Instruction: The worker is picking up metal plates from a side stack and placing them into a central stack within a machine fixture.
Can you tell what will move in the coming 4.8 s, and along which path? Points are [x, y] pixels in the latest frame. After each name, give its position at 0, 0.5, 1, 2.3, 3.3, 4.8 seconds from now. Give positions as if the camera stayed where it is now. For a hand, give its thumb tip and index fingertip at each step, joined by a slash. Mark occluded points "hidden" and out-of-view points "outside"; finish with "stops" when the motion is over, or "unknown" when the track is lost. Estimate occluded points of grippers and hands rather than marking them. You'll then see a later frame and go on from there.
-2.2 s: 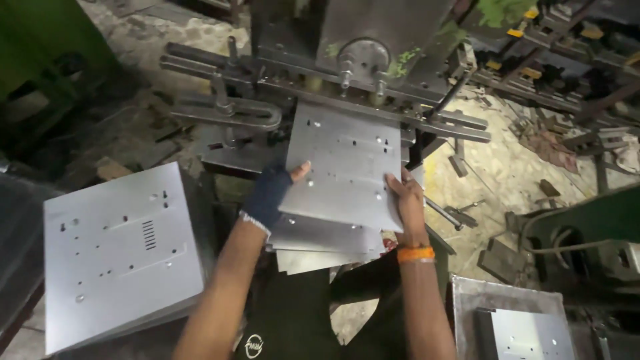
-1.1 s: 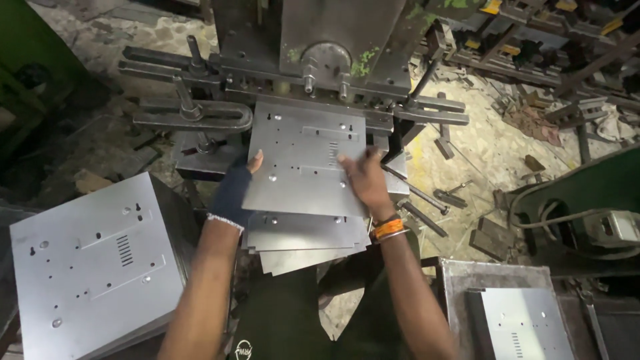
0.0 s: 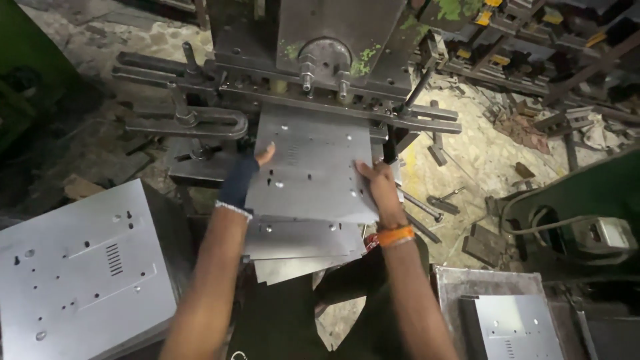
perforated metal plate: [312, 165] [307, 162] [298, 170] [282, 231] stops
perforated metal plate: [85, 273] [85, 273] [85, 273] [81, 271] [316, 165] [296, 220]
left hand: [272, 149]/[273, 158] [263, 140]/[255, 141] [254, 153]/[247, 152] [58, 276]/[16, 306] [279, 172]/[275, 174] [243, 203]/[279, 205]
right hand: [359, 162]/[364, 175] [350, 153]/[350, 150] [342, 159]/[353, 146] [108, 273]/[165, 228] [363, 167]/[365, 164] [305, 183]/[294, 149]

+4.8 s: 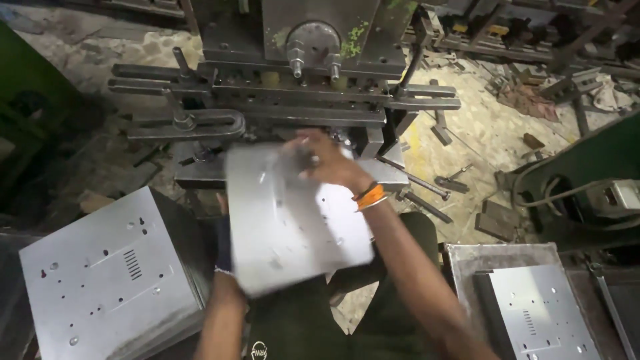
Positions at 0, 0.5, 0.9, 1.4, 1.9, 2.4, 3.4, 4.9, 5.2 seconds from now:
perforated metal plate: [295, 215] [309, 206] [306, 160] [301, 158] [295, 180] [288, 233] stops
perforated metal plate: [107, 278] [107, 278] [107, 278] [107, 278] [107, 278] [94, 283] [100, 278] [303, 157] [298, 157]
left hand: [242, 202]/[278, 202] [272, 216]/[282, 208] [258, 151]/[272, 154] [251, 149]/[262, 151] [219, 182]/[205, 165] [16, 327]/outside [62, 292]/[17, 321] [267, 151]/[264, 147] [259, 148]/[245, 143]
right hand: [301, 179]/[287, 146] [327, 184]/[345, 159] [350, 148]/[355, 150] [346, 147]/[359, 143] [338, 163]/[349, 149] [164, 258]/[177, 228] [120, 277]/[166, 240] [347, 151]/[345, 145] [343, 150]/[345, 147]

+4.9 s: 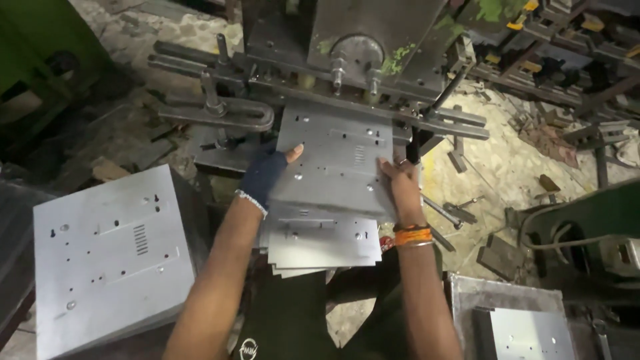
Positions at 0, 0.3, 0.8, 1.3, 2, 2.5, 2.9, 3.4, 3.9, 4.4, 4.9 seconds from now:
perforated metal plate: [333, 160] [328, 159] [325, 160] [315, 234] [334, 164] [329, 163] [325, 168] [310, 204] stops
left hand: [301, 149]/[296, 145] [292, 144]/[278, 137] [279, 144]/[280, 151] [242, 186]/[291, 193] [297, 150]/[293, 153] [291, 141]/[274, 127] [283, 151]/[276, 147] [70, 243]/[31, 246] [54, 257]/[48, 284] [80, 254]/[31, 277] [59, 278]/[48, 307]
right hand: [380, 160]/[378, 155] [374, 158]/[376, 156] [358, 161]/[371, 164] [301, 210]/[295, 159] [386, 160]/[388, 150] [379, 155]/[378, 150] [373, 159]/[373, 159] [181, 242]/[191, 221] [113, 292]/[162, 248] [131, 287]/[144, 258] [152, 273]/[166, 245]

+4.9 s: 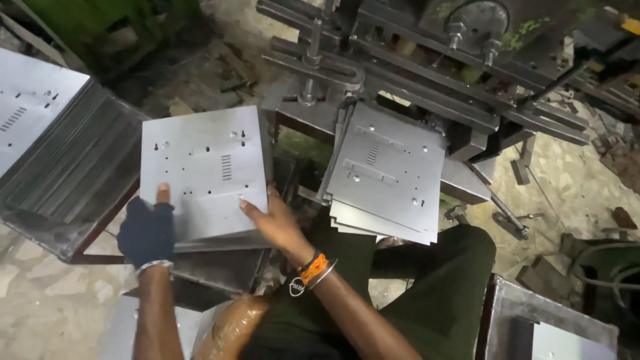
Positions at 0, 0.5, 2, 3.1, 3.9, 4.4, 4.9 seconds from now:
perforated metal plate: [203, 175] [205, 178] [429, 147] [418, 165] [429, 155] [425, 144] [428, 135]
left hand: [166, 189]/[150, 212] [169, 195]/[148, 211] [388, 146]/[382, 147] [331, 137]/[370, 148] [384, 140]/[377, 146] [378, 116]/[357, 102] [381, 108]/[366, 112]
right hand: [242, 203]/[252, 183] [240, 198]/[248, 180] [471, 167]/[462, 167] [445, 160]/[447, 149] [457, 177]/[465, 169] [461, 156]/[462, 157] [459, 152]/[465, 149]

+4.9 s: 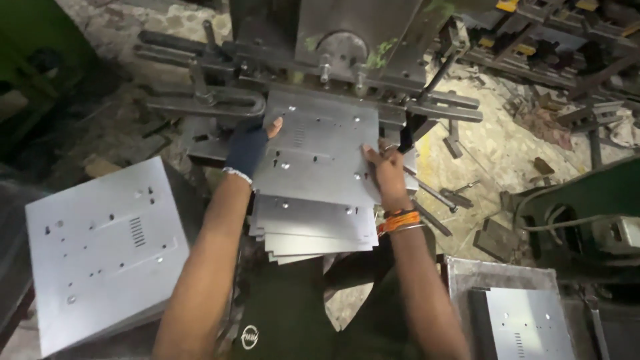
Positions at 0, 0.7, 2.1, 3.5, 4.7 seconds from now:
perforated metal plate: [320, 147] [307, 216] stops
perforated metal plate: [110, 248] [94, 250] [323, 147] [317, 230] [321, 153]
left hand: [282, 123]/[272, 128] [36, 293]/[7, 307] [283, 147]/[281, 140] [290, 199]/[298, 185] [279, 139]/[276, 137]
right hand: [367, 149]/[375, 143] [142, 277]/[153, 253] [367, 154]/[367, 159] [306, 194]/[299, 140] [372, 153]/[379, 147]

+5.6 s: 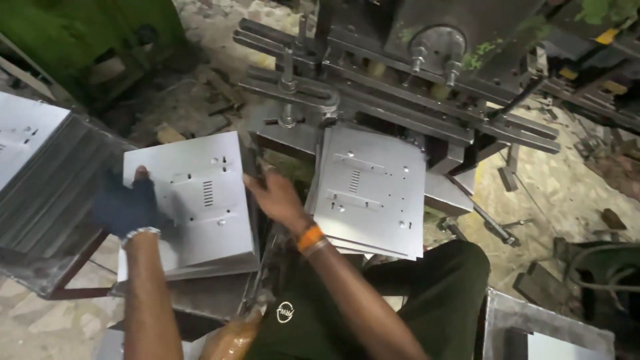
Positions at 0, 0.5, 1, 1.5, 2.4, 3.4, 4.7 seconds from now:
perforated metal plate: [186, 203] [178, 204] [190, 206] [201, 204] [207, 188] [218, 193] [388, 152]
left hand: [142, 168]/[114, 168] [147, 159]/[139, 180] [154, 162]/[140, 174] [144, 212]/[126, 212] [155, 206]/[145, 225] [167, 204]/[154, 217] [352, 134]/[347, 127]
right hand: [244, 176]/[251, 161] [198, 165]/[221, 150] [231, 170]/[237, 153] [255, 217]/[271, 199] [232, 206]/[251, 185] [270, 205]/[291, 173] [430, 154]/[427, 149]

